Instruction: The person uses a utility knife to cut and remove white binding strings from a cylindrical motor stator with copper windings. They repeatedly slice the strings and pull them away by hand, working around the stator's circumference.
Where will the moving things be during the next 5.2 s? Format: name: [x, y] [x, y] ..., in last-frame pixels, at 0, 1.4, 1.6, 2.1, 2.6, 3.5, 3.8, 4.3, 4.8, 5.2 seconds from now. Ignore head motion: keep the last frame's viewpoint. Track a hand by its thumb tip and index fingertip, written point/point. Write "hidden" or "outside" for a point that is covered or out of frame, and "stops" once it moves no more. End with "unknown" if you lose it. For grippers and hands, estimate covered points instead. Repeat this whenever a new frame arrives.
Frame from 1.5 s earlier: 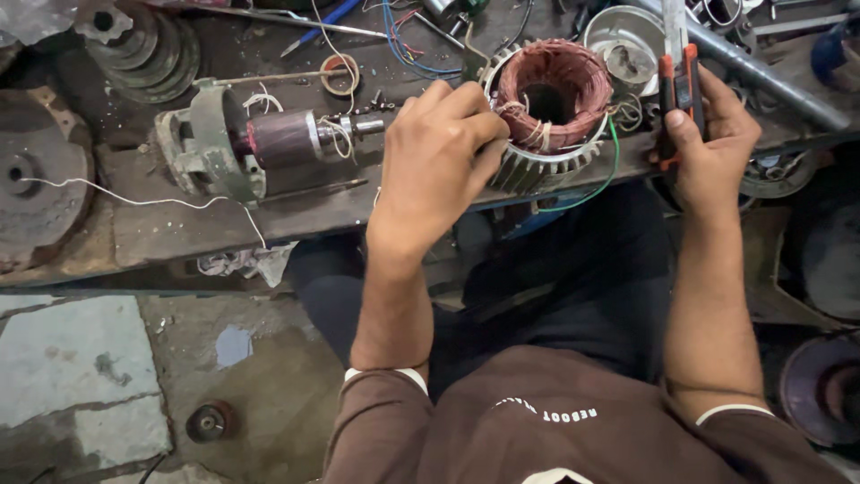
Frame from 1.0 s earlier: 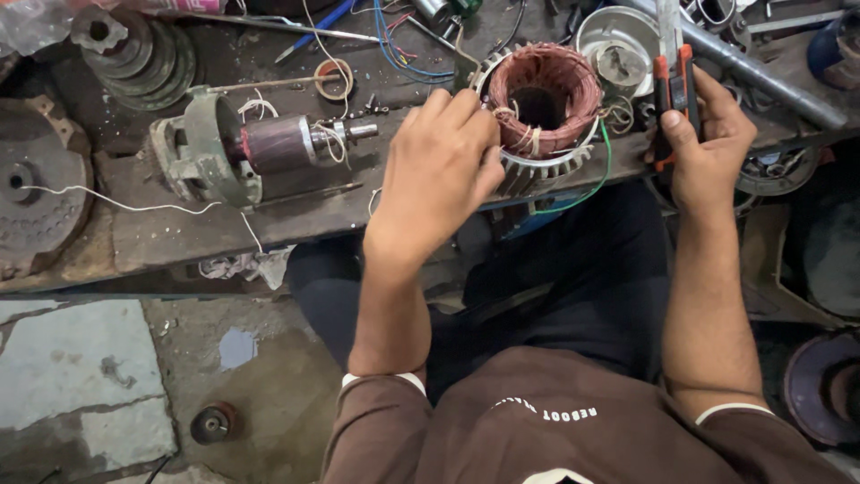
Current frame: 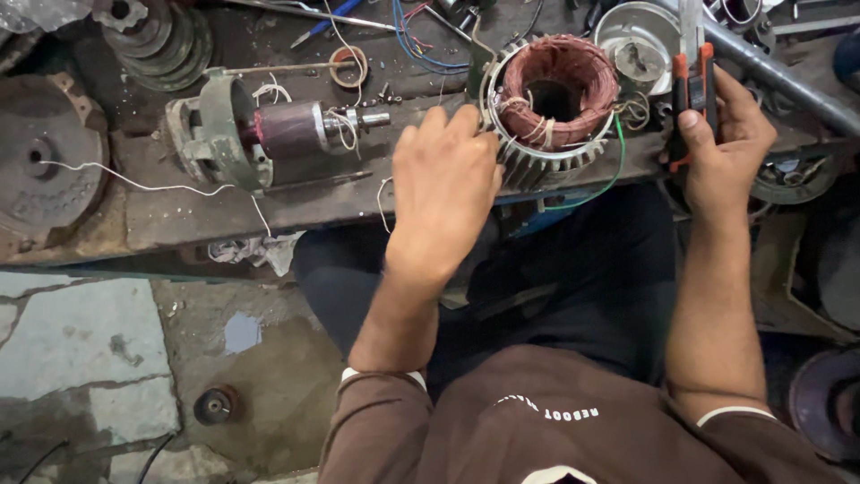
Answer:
orange and black utility knife: [693, 83] [691, 74] [692, 79] [705, 76] [667, 170] [644, 176] [627, 168] [665, 204] [685, 188] [648, 183]
left hand: [496, 168]/[486, 162] [520, 125]/[511, 117] [521, 139]/[503, 130] [496, 103]/[481, 108] [493, 92]/[456, 24] [524, 92]/[496, 30] [514, 89]/[502, 47] [523, 102]/[511, 45] [518, 106]/[526, 78] [588, 208]/[585, 110]
right hand: [685, 113]/[709, 68] [685, 109]/[705, 66] [681, 110]/[703, 69] [699, 102]/[718, 68] [703, 217]/[693, 158] [660, 212]/[648, 148] [650, 206]/[633, 145] [660, 261]/[656, 165] [683, 221]/[679, 151] [635, 225]/[647, 155]

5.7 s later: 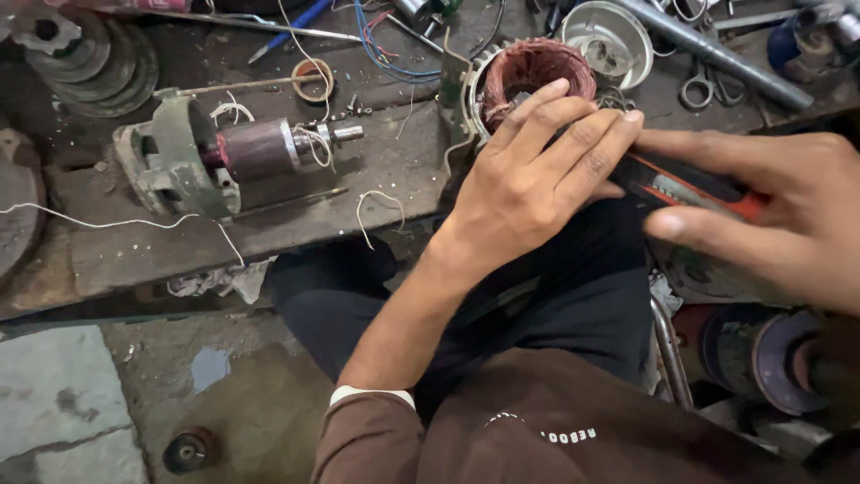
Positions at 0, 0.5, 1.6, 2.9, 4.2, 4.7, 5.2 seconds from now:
orange and black utility knife: [665, 181] [673, 182] [638, 235] [589, 224] [623, 219] [628, 213] [602, 224]
left hand: [608, 185]/[635, 105] [623, 186]/[630, 109] [523, 165]/[496, 59] [523, 160]/[493, 61] [524, 151]/[489, 60] [522, 161]/[492, 60] [521, 163]/[492, 61]
right hand: [665, 233]/[655, 140] [632, 218]/[682, 142] [611, 254]/[648, 204] [582, 239]/[601, 213] [596, 242]/[663, 202] [607, 237]/[671, 202] [575, 240]/[637, 214]

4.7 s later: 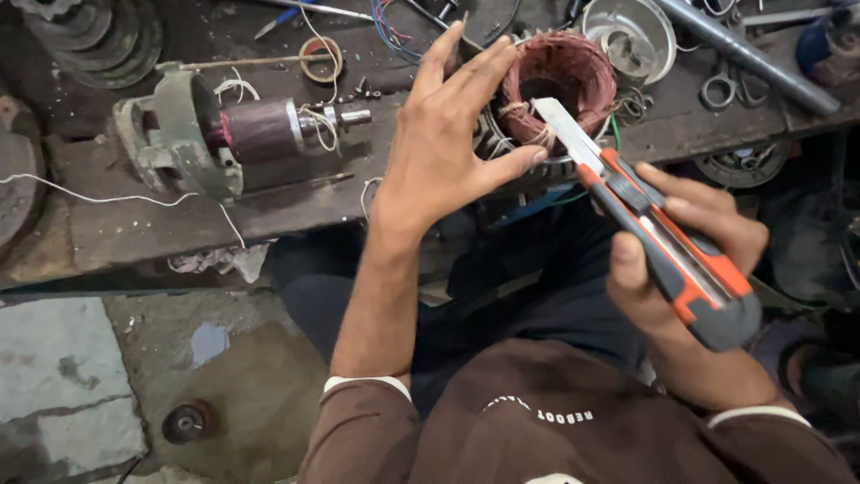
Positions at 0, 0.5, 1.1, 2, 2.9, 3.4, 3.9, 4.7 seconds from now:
orange and black utility knife: [641, 218] [614, 227] [626, 225] [629, 211] [629, 212] [587, 223] [625, 219] [653, 234]
motor stator with copper windings: [554, 102] [553, 104] [554, 108] [552, 99] [555, 100] [554, 108] [548, 125] [540, 123]
left hand: [535, 157]/[513, 49] [534, 160]/[513, 51] [530, 159]/[514, 55] [532, 151]/[482, 14] [535, 151]/outside [536, 169]/[516, 42] [507, 86]/[471, 19] [458, 29]/[442, 85]
right hand: [617, 241]/[687, 210] [583, 242]/[650, 219] [593, 242]/[667, 213] [610, 240]/[674, 213] [594, 227]/[666, 201] [557, 244]/[620, 226] [611, 262]/[654, 215] [663, 297]/[681, 218]

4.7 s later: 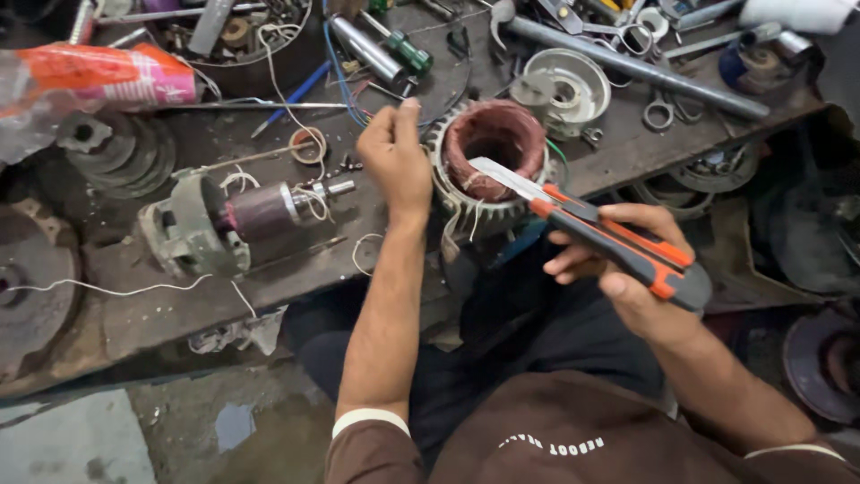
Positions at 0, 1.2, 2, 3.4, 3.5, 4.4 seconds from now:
orange and black utility knife: [591, 229] [594, 241] [580, 245] [559, 242] [565, 258] [568, 263]
left hand: [406, 101]/[403, 145] [414, 132]/[413, 170] [414, 132]/[410, 176] [414, 132]/[414, 175] [414, 132]/[414, 174] [424, 135]/[419, 177]
right hand: [611, 278]/[611, 211] [618, 274]/[612, 229] [600, 283]/[598, 237] [563, 289]/[577, 234] [567, 301]/[577, 247] [568, 302]/[575, 249]

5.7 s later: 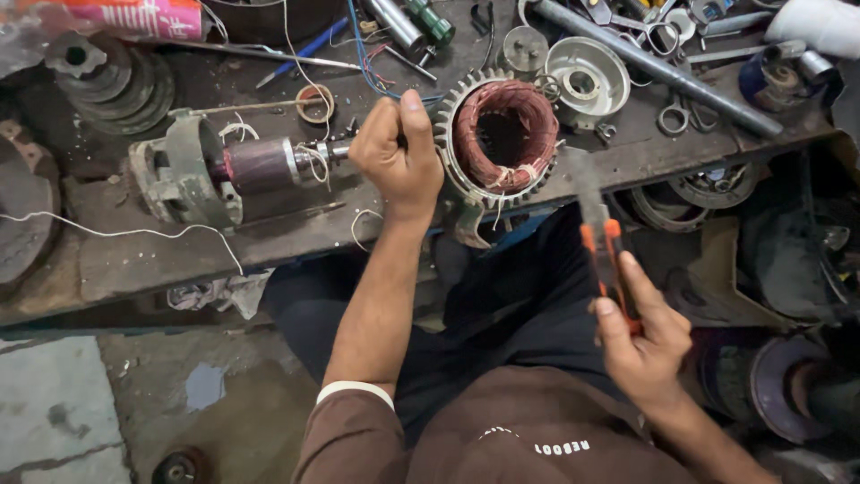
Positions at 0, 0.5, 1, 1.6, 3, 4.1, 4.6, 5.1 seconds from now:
orange and black utility knife: [605, 258] [566, 231] [568, 212] [587, 230] [602, 212] [619, 211] [635, 221] [633, 220]
motor stator with copper windings: [500, 140] [497, 143] [503, 136] [496, 137] [520, 135] [530, 141] [541, 145] [545, 150]
left hand: [410, 91]/[400, 138] [427, 98]/[409, 146] [453, 101]/[434, 151] [424, 89]/[398, 137] [501, 133]/[480, 92] [549, 195]/[517, 109] [550, 202]/[531, 117] [550, 207]/[532, 124]
right hand: [607, 299]/[629, 255] [569, 276]/[579, 226] [569, 257]/[582, 202] [599, 260]/[607, 217] [611, 247]/[619, 201] [625, 247]/[627, 198] [649, 261]/[646, 210] [648, 261]/[645, 207]

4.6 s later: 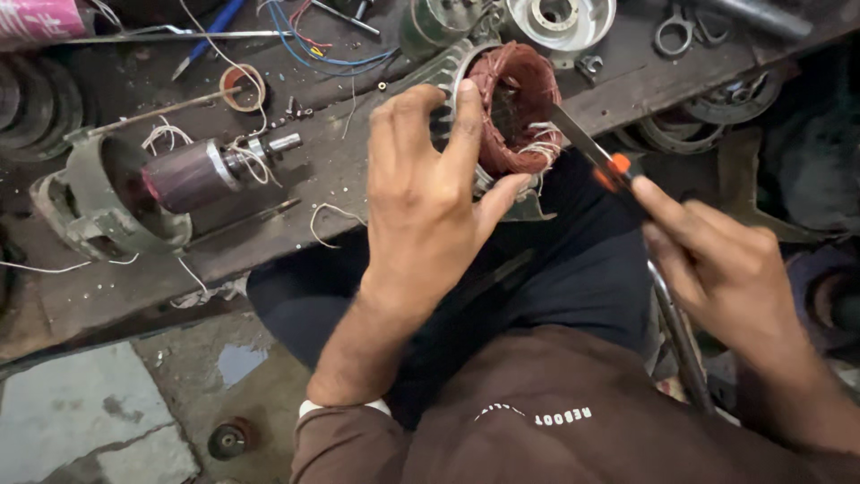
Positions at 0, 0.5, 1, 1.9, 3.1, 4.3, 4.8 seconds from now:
orange and black utility knife: [629, 188] [624, 189] [635, 208] [610, 198] [620, 170] hidden hidden
motor stator with copper windings: [494, 116] [500, 121] [498, 127] [491, 131] [491, 127] [446, 196] [441, 199]
left hand: [517, 182]/[471, 85] [517, 187]/[475, 93] [519, 190]/[480, 88] [514, 194]/[474, 93] [514, 188]/[477, 85] [456, 217]/[415, 128] [456, 215]/[413, 126]
right hand: [648, 233]/[640, 175] [645, 237]/[637, 173] [654, 250]/[652, 188] [628, 235]/[632, 185] [662, 230]/[631, 169] [425, 164]/[385, 132] [497, 164]/[467, 128]

